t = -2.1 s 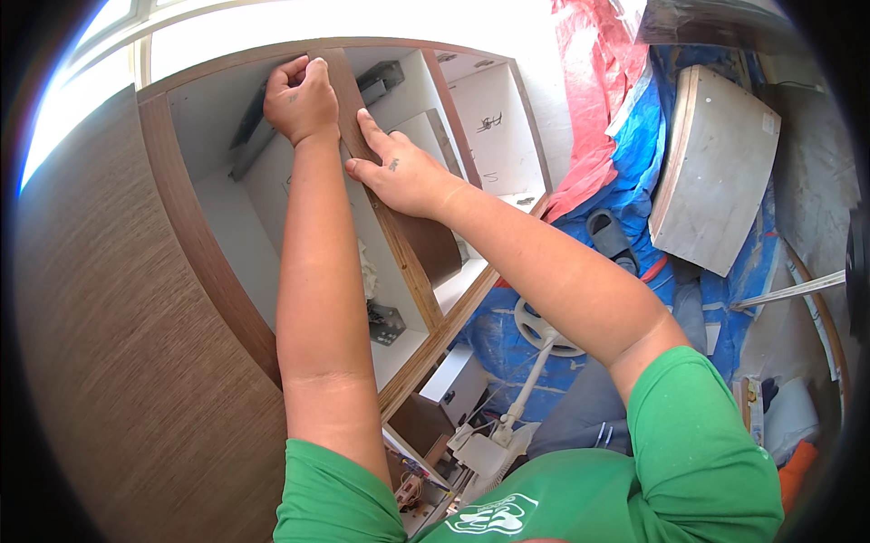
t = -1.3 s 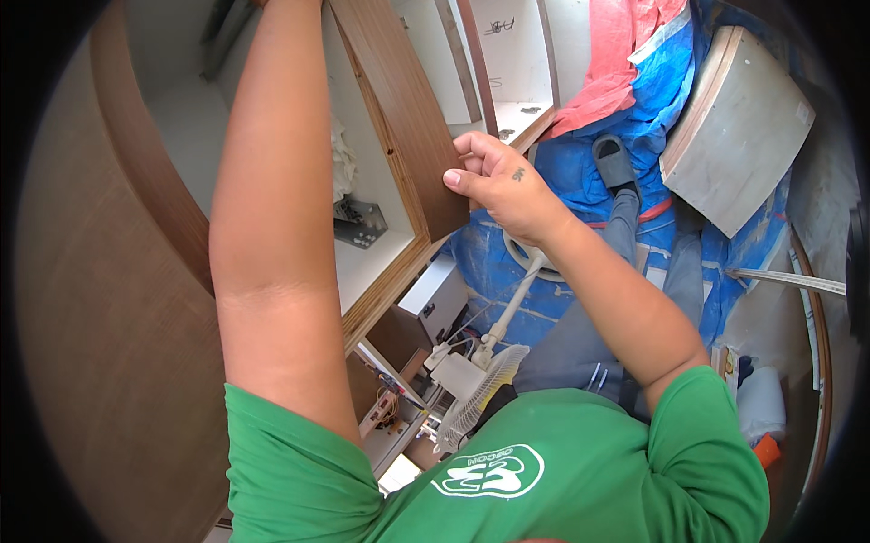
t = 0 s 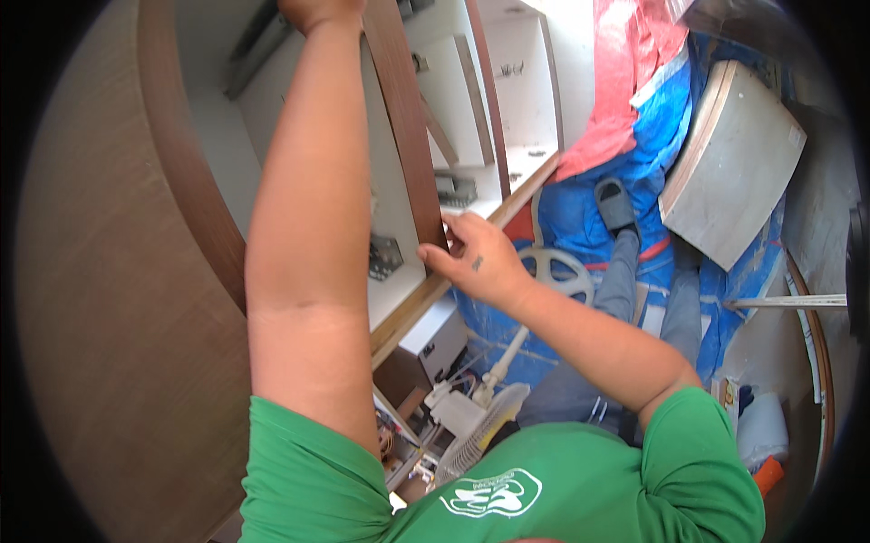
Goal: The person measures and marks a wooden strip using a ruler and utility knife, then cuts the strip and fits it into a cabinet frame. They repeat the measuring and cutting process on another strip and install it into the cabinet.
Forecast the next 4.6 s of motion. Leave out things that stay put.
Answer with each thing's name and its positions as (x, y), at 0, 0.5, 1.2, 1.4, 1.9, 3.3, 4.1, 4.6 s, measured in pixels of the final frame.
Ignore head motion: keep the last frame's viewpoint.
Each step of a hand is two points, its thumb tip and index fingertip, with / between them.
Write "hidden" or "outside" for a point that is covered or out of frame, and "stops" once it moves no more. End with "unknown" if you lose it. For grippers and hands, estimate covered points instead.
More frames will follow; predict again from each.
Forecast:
dark brown veneer strip: (406, 122) (401, 92) (472, 78) (665, 137) (641, 432) (578, 518) (479, 527) (426, 490)
left hand: outside outside outside (528, 38)/(511, 56) (524, 532)/(556, 511) (535, 531)/(521, 491) (500, 519)/(484, 519) (536, 498)/(539, 492)
right hand: (424, 253)/(435, 221) (420, 252)/(445, 237) (475, 248)/(503, 231) (599, 309)/(618, 274) (688, 431)/(707, 392) (504, 523)/(513, 514) (434, 530)/(437, 531) (390, 498)/(391, 496)

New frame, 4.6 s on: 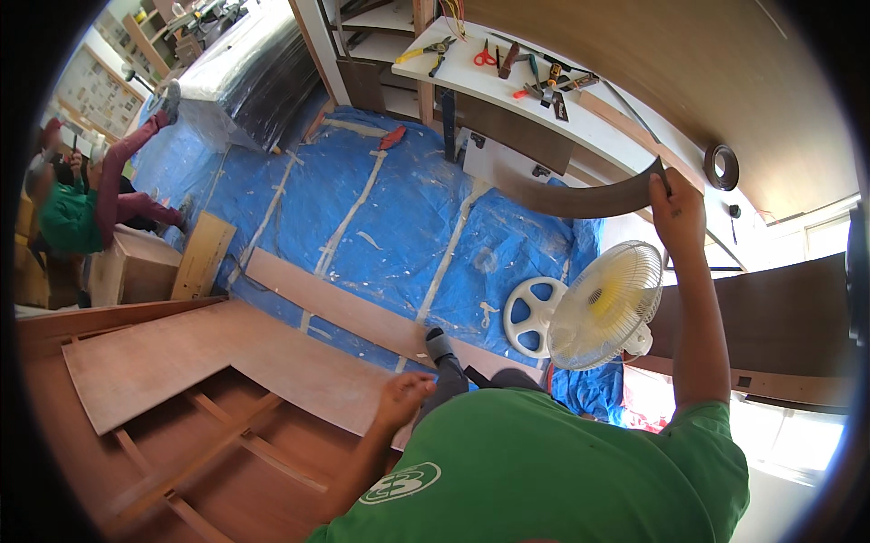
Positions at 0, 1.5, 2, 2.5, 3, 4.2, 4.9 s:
dark brown veneer strip: (564, 201) (593, 75) (588, 44) (604, 44) (631, 54) (578, 100) (581, 122)
left hand: (429, 387)/(429, 383) (545, 35)/(553, 25) (543, 8)/(553, 8) (565, 9)/(575, 6) (591, 21)/(591, 15) (614, 131)/(628, 121) (610, 142)/(621, 138)
right hand: (654, 175)/(663, 196) (682, 118)/(676, 133) (686, 105)/(678, 111) (693, 104)/(687, 110) (687, 108)/(682, 111) (650, 135)/(651, 138) (639, 143)/(642, 145)

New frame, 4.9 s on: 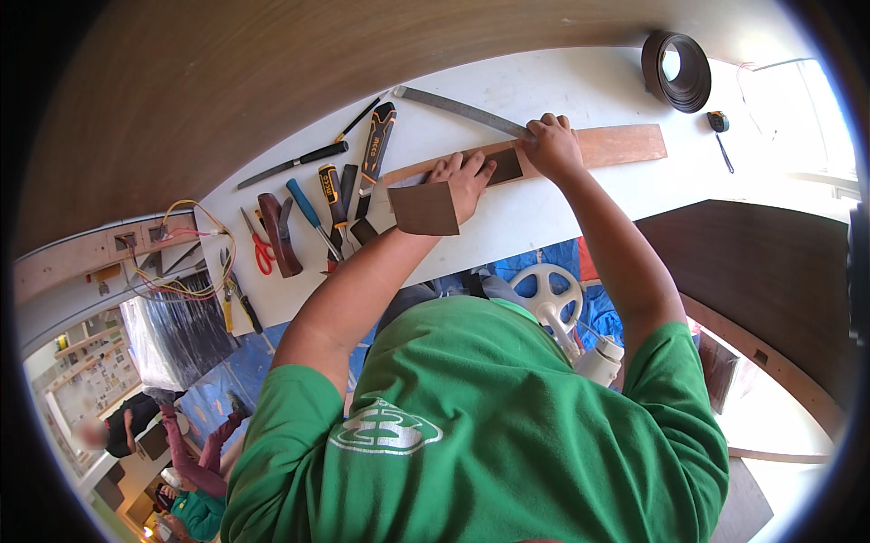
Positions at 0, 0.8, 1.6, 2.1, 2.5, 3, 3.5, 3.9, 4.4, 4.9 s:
dark brown veneer strip: (421, 206) (442, 199) (418, 189) (390, 197) (397, 195) (390, 198) stops
steel ruler: (465, 111) (478, 123) (496, 136) stops
left hand: (479, 191)/(492, 165) (487, 180)/(488, 160) (490, 180)/(494, 160) (502, 176)/(506, 154) stops
right hand: (523, 141)/(531, 132) (539, 161)/(545, 152) (523, 210)/(523, 182) (518, 212)/(521, 185) stops

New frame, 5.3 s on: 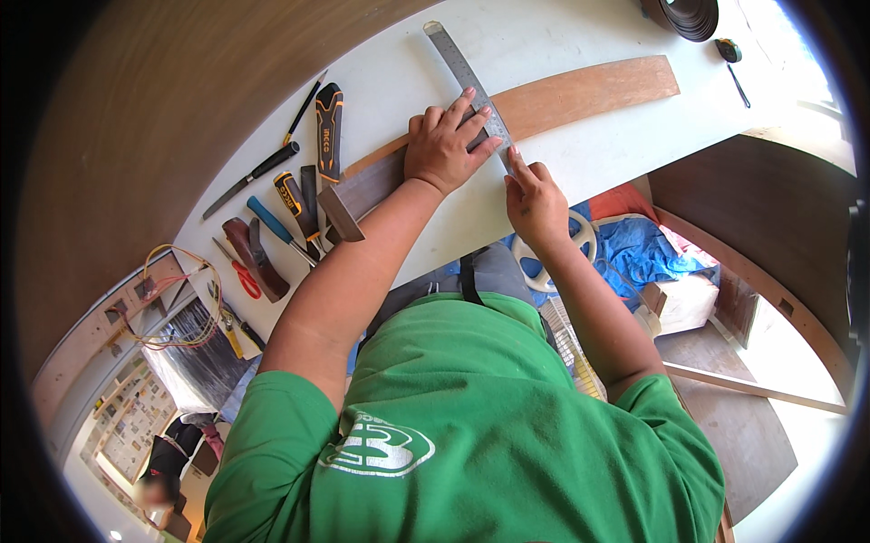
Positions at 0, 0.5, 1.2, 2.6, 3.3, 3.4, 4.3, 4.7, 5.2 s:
dark brown veneer strip: (362, 191) (363, 190) (357, 188) hidden (354, 190) (354, 191) (356, 189) (358, 188) (384, 188)

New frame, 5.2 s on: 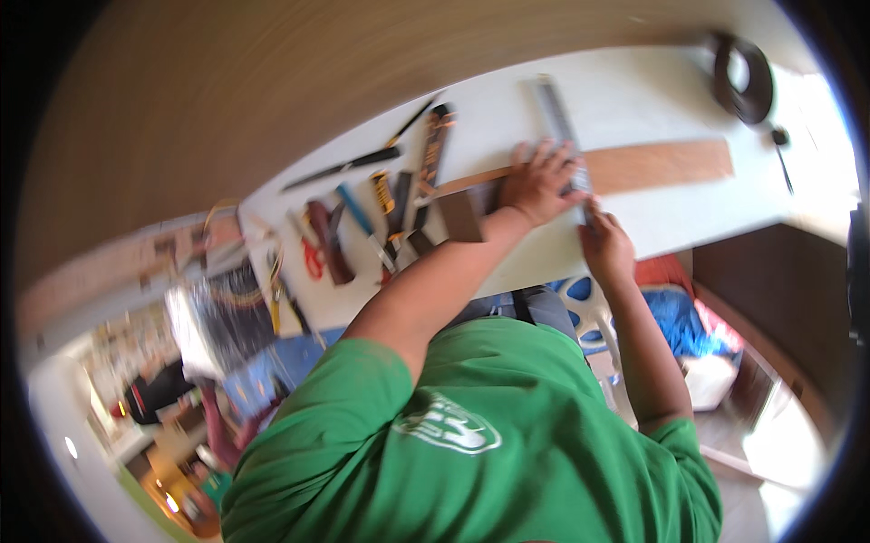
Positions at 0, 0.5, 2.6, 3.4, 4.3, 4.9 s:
dark brown veneer strip: (469, 210) (518, 203) (449, 211) (452, 208) hidden hidden
steel ruler: (568, 143) (588, 161) (565, 169) (566, 158) hidden hidden
black and orange utility knife: (435, 147) (435, 147) (614, 237) (602, 216) stops
right hand: (582, 229)/(590, 195) (586, 202)/(597, 218) (604, 239)/(611, 205) (591, 216)/(596, 183) stops

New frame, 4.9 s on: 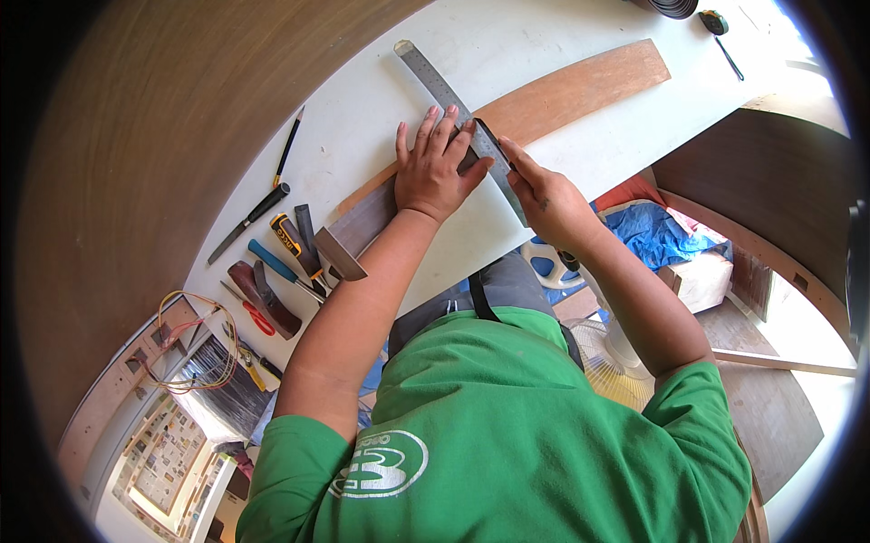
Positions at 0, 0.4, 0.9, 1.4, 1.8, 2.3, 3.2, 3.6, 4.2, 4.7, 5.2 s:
black and orange utility knife: (521, 176) (520, 178) (526, 184) (533, 196) (535, 200) (534, 199) (531, 198) (530, 198) (533, 204) (541, 210) (525, 181)
right hand: (511, 178)/(504, 139) (510, 175)/(502, 139) (518, 184)/(509, 147) (529, 197)/(518, 161) (529, 200)/(519, 165) (534, 201)/(521, 164) (528, 203)/(517, 167) (528, 204)/(517, 166) (530, 207)/(519, 169) (536, 212)/(526, 173) (519, 182)/(510, 146)

